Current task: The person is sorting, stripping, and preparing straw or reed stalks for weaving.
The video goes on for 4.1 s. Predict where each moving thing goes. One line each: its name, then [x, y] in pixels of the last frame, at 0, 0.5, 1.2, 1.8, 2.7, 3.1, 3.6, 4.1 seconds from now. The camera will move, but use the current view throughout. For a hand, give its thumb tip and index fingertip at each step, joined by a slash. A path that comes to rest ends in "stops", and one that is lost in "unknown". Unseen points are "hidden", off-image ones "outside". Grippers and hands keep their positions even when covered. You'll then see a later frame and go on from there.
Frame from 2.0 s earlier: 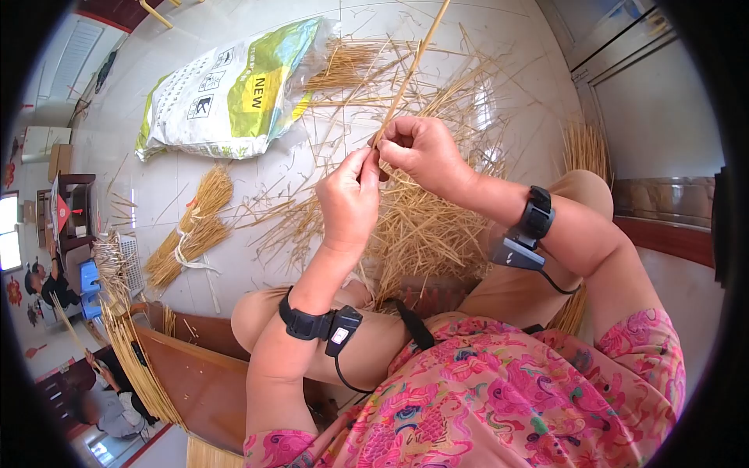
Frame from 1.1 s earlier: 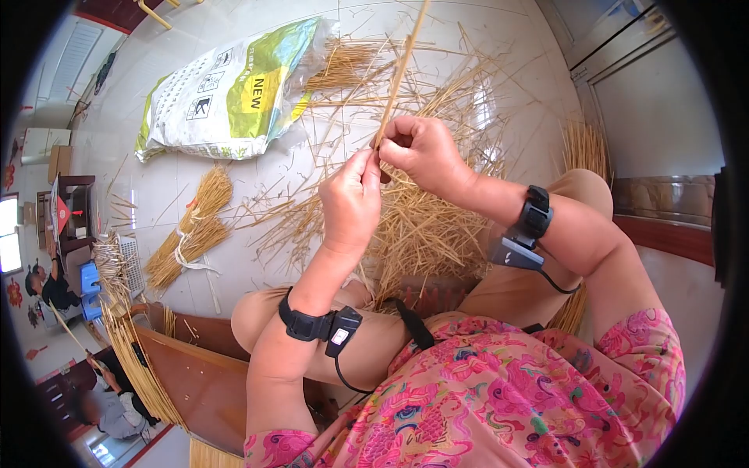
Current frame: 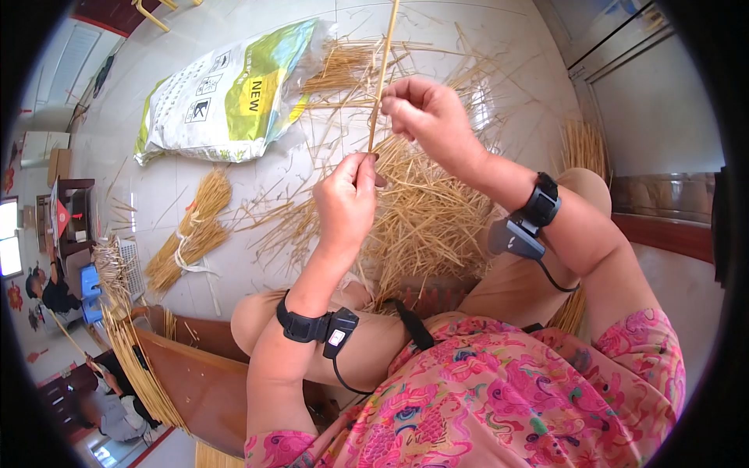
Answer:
long straw stalk: [379, 91] [396, 88] [391, 89] [389, 91] [386, 92] [370, 92] [376, 93] [378, 93]
pale straw sheath strip: hidden hidden [403, 77] [397, 77] [391, 83] [389, 83] stops
right hand: [388, 106]/[383, 103] [397, 88]/[399, 92] [394, 97]/[393, 105] [386, 118]/[387, 127] [379, 141]/[382, 149] [377, 137]/[383, 146] [378, 146]/[381, 154] [378, 148]/[382, 154]

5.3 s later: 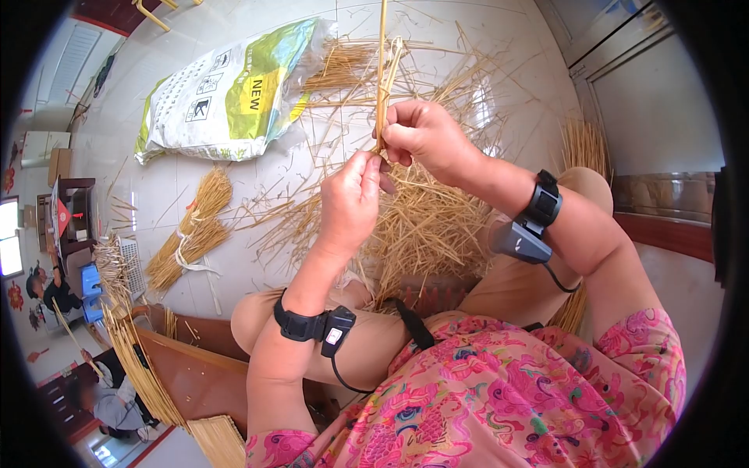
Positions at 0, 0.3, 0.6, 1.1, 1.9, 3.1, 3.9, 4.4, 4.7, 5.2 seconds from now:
long straw stalk: [380, 91] [371, 90] [374, 90] [347, 88] [378, 94] [377, 95] [378, 92] [382, 72] [414, 62] [423, 69]
left hand: [377, 159]/[384, 166] [376, 157]/[386, 167] [376, 159]/[388, 173] [356, 149]/[374, 162] [367, 151]/[380, 171] [367, 153]/[377, 180] [372, 150]/[383, 163] [352, 152]/[359, 168] [363, 161]/[367, 171] [361, 152]/[352, 125]
right hand: [379, 131]/[385, 140] [378, 126]/[383, 137] [381, 124]/[384, 134] [404, 181]/[409, 180] [376, 139]/[381, 145] [377, 148]/[379, 149] [378, 148]/[381, 151] [440, 209]/[444, 195] [428, 23]/[421, 32] [381, 117]/[377, 121]

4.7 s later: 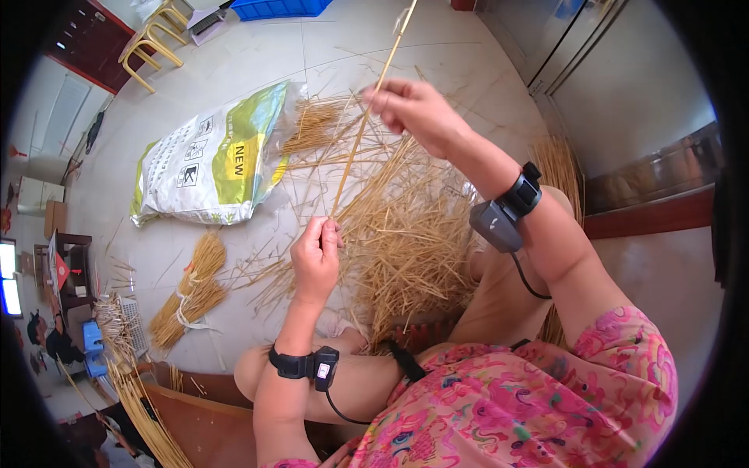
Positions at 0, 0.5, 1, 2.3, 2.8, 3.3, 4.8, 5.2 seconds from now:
long straw stalk: [362, 131] [370, 135] [367, 144] [357, 135] [356, 131] [337, 132] [352, 131] [362, 130]
left hand: [330, 223]/[336, 231] [328, 215]/[318, 193] [326, 213]/[321, 205] [322, 202]/[321, 201] [312, 204]/[313, 204] [301, 200]/[300, 198] [318, 204]/[323, 208] [328, 206]/[333, 214]
right hand: [367, 95]/[364, 102] [339, 184]/[337, 187] [342, 181]/[342, 190] [357, 153]/[357, 152] [371, 115]/[367, 120] [372, 267]/[367, 253] [343, 155]/[342, 161] [352, 157]/[351, 164]

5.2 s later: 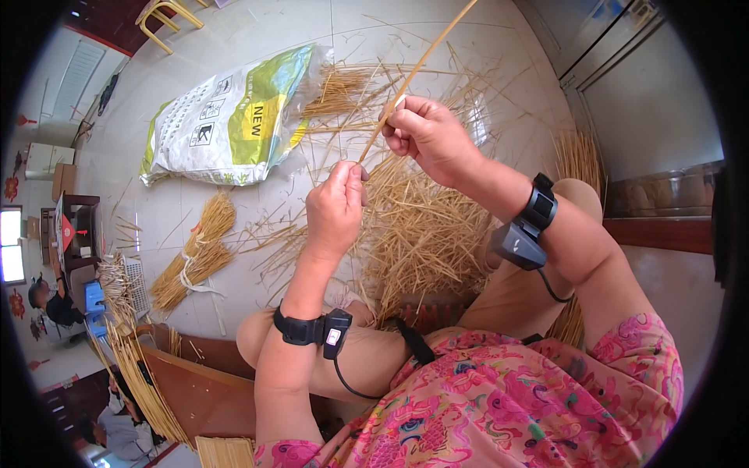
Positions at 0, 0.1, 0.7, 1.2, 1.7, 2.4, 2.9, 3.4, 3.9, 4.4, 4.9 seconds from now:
long straw stalk: [401, 90] [403, 91] [384, 92] [394, 96] [390, 98] [397, 102] [402, 100] [402, 100] [403, 100] [413, 105] [389, 102]
right hand: [388, 117]/[387, 125] [381, 131]/[383, 140] [371, 144]/[368, 146] [374, 144]/[375, 150] [377, 148]/[377, 155] [365, 160]/[370, 163] [376, 159]/[378, 164] [374, 156]/[372, 159] [378, 152]/[375, 157] [371, 160]/[373, 168] [376, 206]/[376, 193]

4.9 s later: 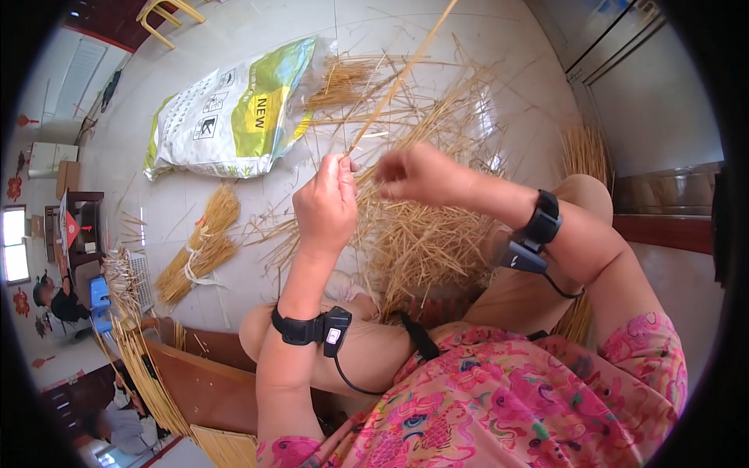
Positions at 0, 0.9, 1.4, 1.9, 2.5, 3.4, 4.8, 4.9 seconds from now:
long straw stalk: [392, 91] [408, 92] [394, 91] [407, 88] [409, 90] [371, 95] [413, 77] [410, 85]
left hand: [349, 162]/[348, 167] [358, 166]/[364, 185] [358, 165]/[364, 178] [356, 165]/[356, 162] [359, 166]/[357, 164] [348, 165]/[352, 170] [299, 171]/[294, 169] [290, 171]/[284, 171]
right hand: [379, 198]/[379, 185] [368, 173]/[373, 181] [367, 152]/[369, 160] [375, 140]/[377, 151] [380, 142]/[376, 149] [387, 194]/[394, 191] [570, 8]/[552, 6] [582, 13]/[566, 8]

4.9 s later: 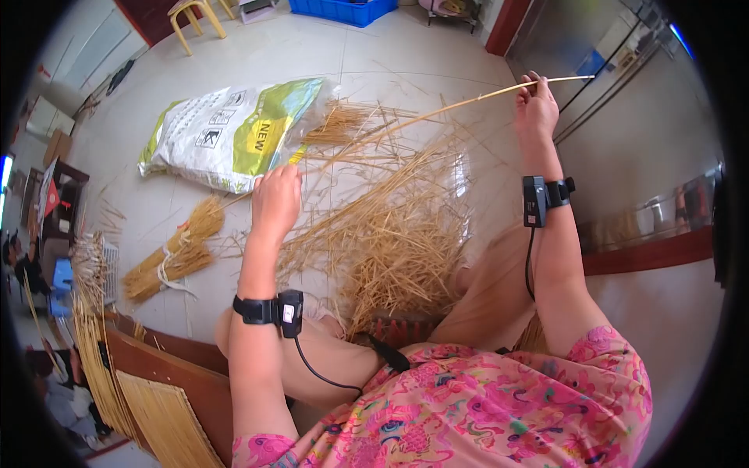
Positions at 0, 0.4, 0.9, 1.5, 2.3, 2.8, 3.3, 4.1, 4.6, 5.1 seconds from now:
long straw stalk: [404, 124] [430, 134] [613, 180] hidden hidden hidden hidden hidden hidden hidden
bunch of long straw stalks: [360, 199] [360, 199] [360, 199] [360, 199] [360, 199] [360, 199] [363, 198] [360, 207] [344, 193] [344, 196]
pile of straw scraps: [400, 255] [400, 255] [400, 255] [400, 255] [400, 255] [400, 255] [400, 255] [400, 255] [395, 273] [394, 268]
left hand: [299, 176]/[294, 176] [373, 188]/[369, 175] [351, 210]/[346, 184] [347, 227]/[344, 207] [312, 246]/[309, 248] [336, 233]/[333, 229] [359, 222]/[352, 214] [352, 231]/[350, 226] [336, 213]/[331, 208] [335, 216]/[331, 211]
right hand: [543, 76]/[530, 73] [369, 166]/[364, 166] [605, 211]/[605, 218] [539, 406]/[542, 402] [450, 162]/[440, 164] [411, 184]/[412, 175] [411, 188]/[414, 179] [382, 232]/[370, 212] [408, 281]/[413, 278] [387, 258]/[379, 245]

